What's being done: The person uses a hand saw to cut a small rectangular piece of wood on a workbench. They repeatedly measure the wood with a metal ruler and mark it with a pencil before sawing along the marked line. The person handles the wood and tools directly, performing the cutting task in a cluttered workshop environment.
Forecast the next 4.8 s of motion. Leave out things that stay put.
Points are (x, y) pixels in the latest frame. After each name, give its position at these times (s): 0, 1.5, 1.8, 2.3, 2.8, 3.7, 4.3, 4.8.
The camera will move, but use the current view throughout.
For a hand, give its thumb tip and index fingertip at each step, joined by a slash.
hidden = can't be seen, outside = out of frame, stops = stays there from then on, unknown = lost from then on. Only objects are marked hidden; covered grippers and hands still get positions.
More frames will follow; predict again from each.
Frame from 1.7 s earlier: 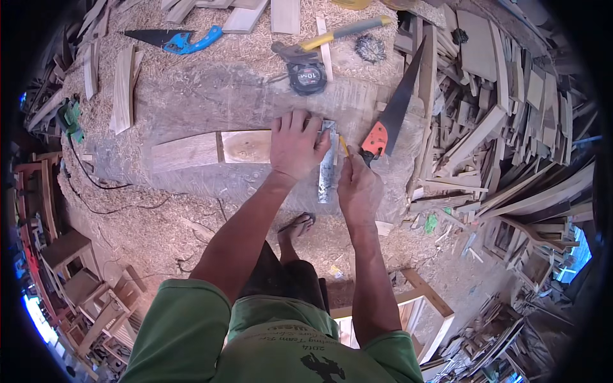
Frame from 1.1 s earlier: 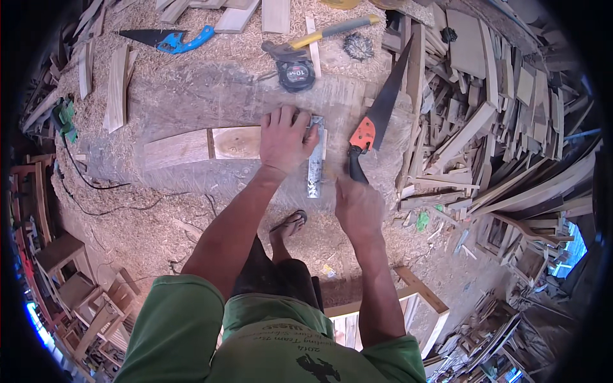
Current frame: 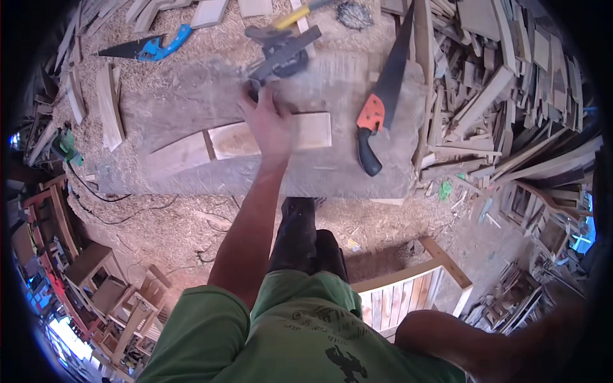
hand saw with orange and black handle: (385, 91) (473, 170) (476, 171) (478, 184) (475, 193) (466, 141) (465, 135) (461, 120)
metal try square: (280, 57) (216, 82) stops
longer light wooden board: (271, 135) (382, 98) (380, 99) (375, 99) stops
left hand: (272, 96)/(267, 81) (424, 95)/(414, 75) (423, 91)/(410, 75) (419, 92)/(407, 76) (420, 92)/(407, 73) (402, 122)/(399, 74) (402, 123)/(397, 76) (403, 123)/(395, 78)

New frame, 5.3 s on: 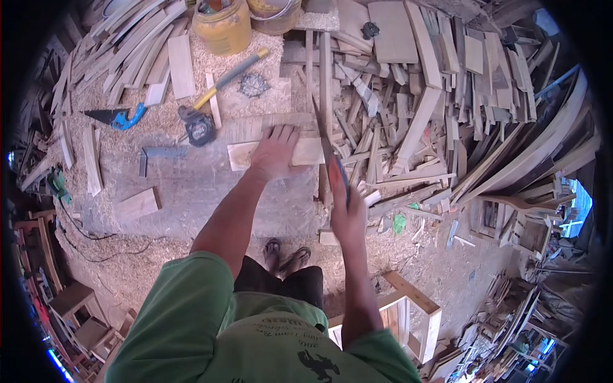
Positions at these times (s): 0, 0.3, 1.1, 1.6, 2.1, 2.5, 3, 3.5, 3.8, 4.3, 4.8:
hand saw with orange and black handle: (329, 153) (339, 177) (335, 205) (336, 209) (334, 201) (328, 148) (328, 169) (329, 171) (332, 190) (328, 182) (329, 176)
right hand: (342, 192)/(340, 202) (344, 213)/(342, 216) (343, 244)/(341, 246) (342, 244)/(342, 245) (338, 238)/(341, 235) (334, 192)/(335, 200) (335, 212)/(334, 217) (333, 213)/(331, 215) (331, 227)/(333, 222) (324, 217)/(331, 208) (323, 219)/(329, 212)

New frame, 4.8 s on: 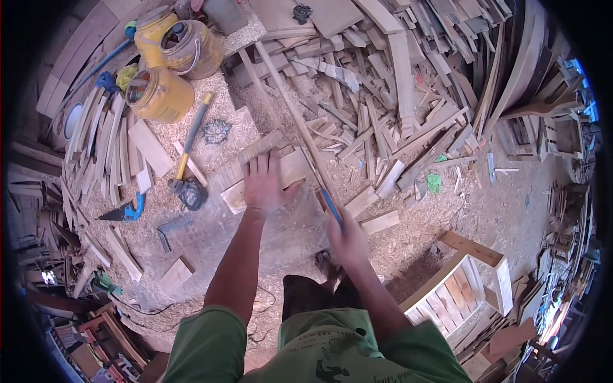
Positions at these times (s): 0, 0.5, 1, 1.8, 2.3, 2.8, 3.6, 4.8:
hand saw with orange and black handle: (319, 182) (313, 177) (310, 178) (302, 160) (341, 247) (343, 242) (309, 167) (348, 249)
left hand: (295, 184)/(273, 149) (300, 181)/(273, 147) (300, 182)/(274, 147) (296, 175)/(272, 144) (288, 155)/(279, 151) stops
right hand: (330, 227)/(336, 216) (331, 213)/(337, 209) (335, 209)/(340, 215) (311, 188)/(320, 195) (358, 279)/(363, 268) (354, 266)/(356, 257) (324, 213)/(329, 204) (355, 278)/(361, 266)

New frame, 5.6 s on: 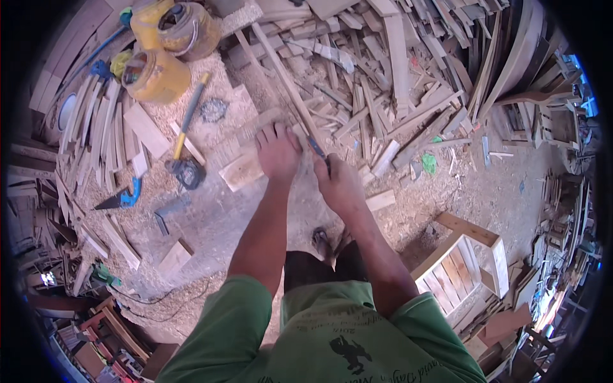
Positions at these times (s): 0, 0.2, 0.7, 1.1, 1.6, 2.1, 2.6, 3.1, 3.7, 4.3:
hand saw with orange and black handle: (306, 134) (350, 221) (354, 226) (318, 163) (316, 147) (339, 182) (253, 160) (257, 163) stops
longer light wooden board: (262, 161) (260, 160) (261, 159) (259, 160) (267, 160) (256, 182) (234, 230) (240, 233) (238, 234) (234, 233)
shorter light wooden board: (174, 259) (174, 259) (174, 259) (174, 259) (174, 259) (174, 259) (174, 259) (187, 255) (198, 254) (218, 245)
left hand: (290, 132)/(282, 128) (288, 131)/(281, 129) (289, 131)/(280, 127) (289, 131)/(281, 128) (290, 133)/(281, 130) (299, 176)/(287, 149) (204, 228)/(205, 243) (172, 266)/(174, 265) (195, 258)/(189, 255) (209, 251)/(205, 242)
right hand: (322, 173)/(331, 177) (363, 249)/(366, 242) (369, 260)/(372, 255) (340, 201)/(345, 201) (328, 182)/(333, 181) (360, 214)/(365, 194) (283, 206)/(274, 182) (218, 237)/(217, 228) (238, 250)/(238, 248) (251, 239)/(253, 231)

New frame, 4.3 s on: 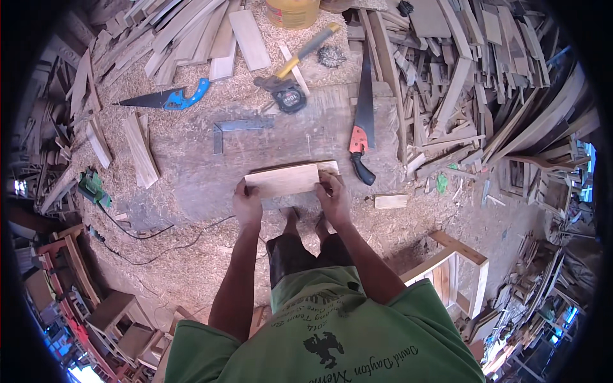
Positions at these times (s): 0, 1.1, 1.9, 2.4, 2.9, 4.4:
left hand: (255, 189)/(251, 178) (256, 181)/(252, 178) (255, 182)/(250, 181) (264, 170)/(249, 185) (262, 169)/(251, 185) (252, 171)/(237, 181)
right hand: (317, 186)/(320, 179) (321, 184)/(321, 178) (317, 183)/(317, 178) (317, 183)/(318, 178) (510, 182)/(494, 145) (348, 198)/(347, 186)

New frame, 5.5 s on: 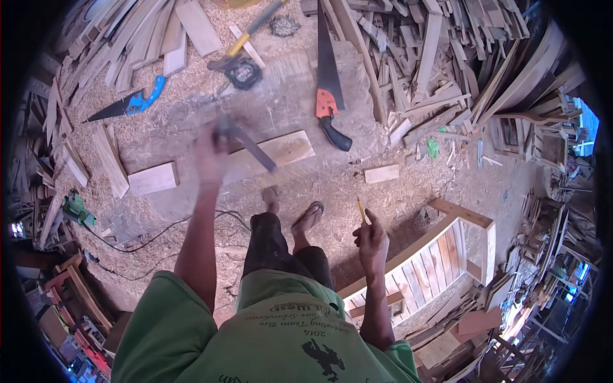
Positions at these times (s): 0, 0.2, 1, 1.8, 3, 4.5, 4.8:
hand saw with orange and black handle: (328, 80) (328, 80) (328, 80) (328, 80) (328, 80) (411, 88) (408, 94)
metal try square: (249, 146) (286, 152) (288, 159) (289, 158) (206, 118) stops
yellow pencil: (362, 210) (366, 211) (328, 173) (303, 151) hidden hidden hidden
longer light wooden board: (268, 156) (268, 156) (268, 156) (268, 156) (263, 158) (366, 59) (368, 63)
left hand: (222, 138)/(219, 124) (262, 142)/(266, 122) (275, 141)/(274, 125) (275, 141)/(276, 125) (257, 150)/(248, 131) (361, 74)/(344, 55) (359, 64)/(342, 54)
right hand: (365, 225)/(366, 211) (370, 225)/(371, 212) (335, 190)/(333, 180) (308, 166)/(307, 154) unknown

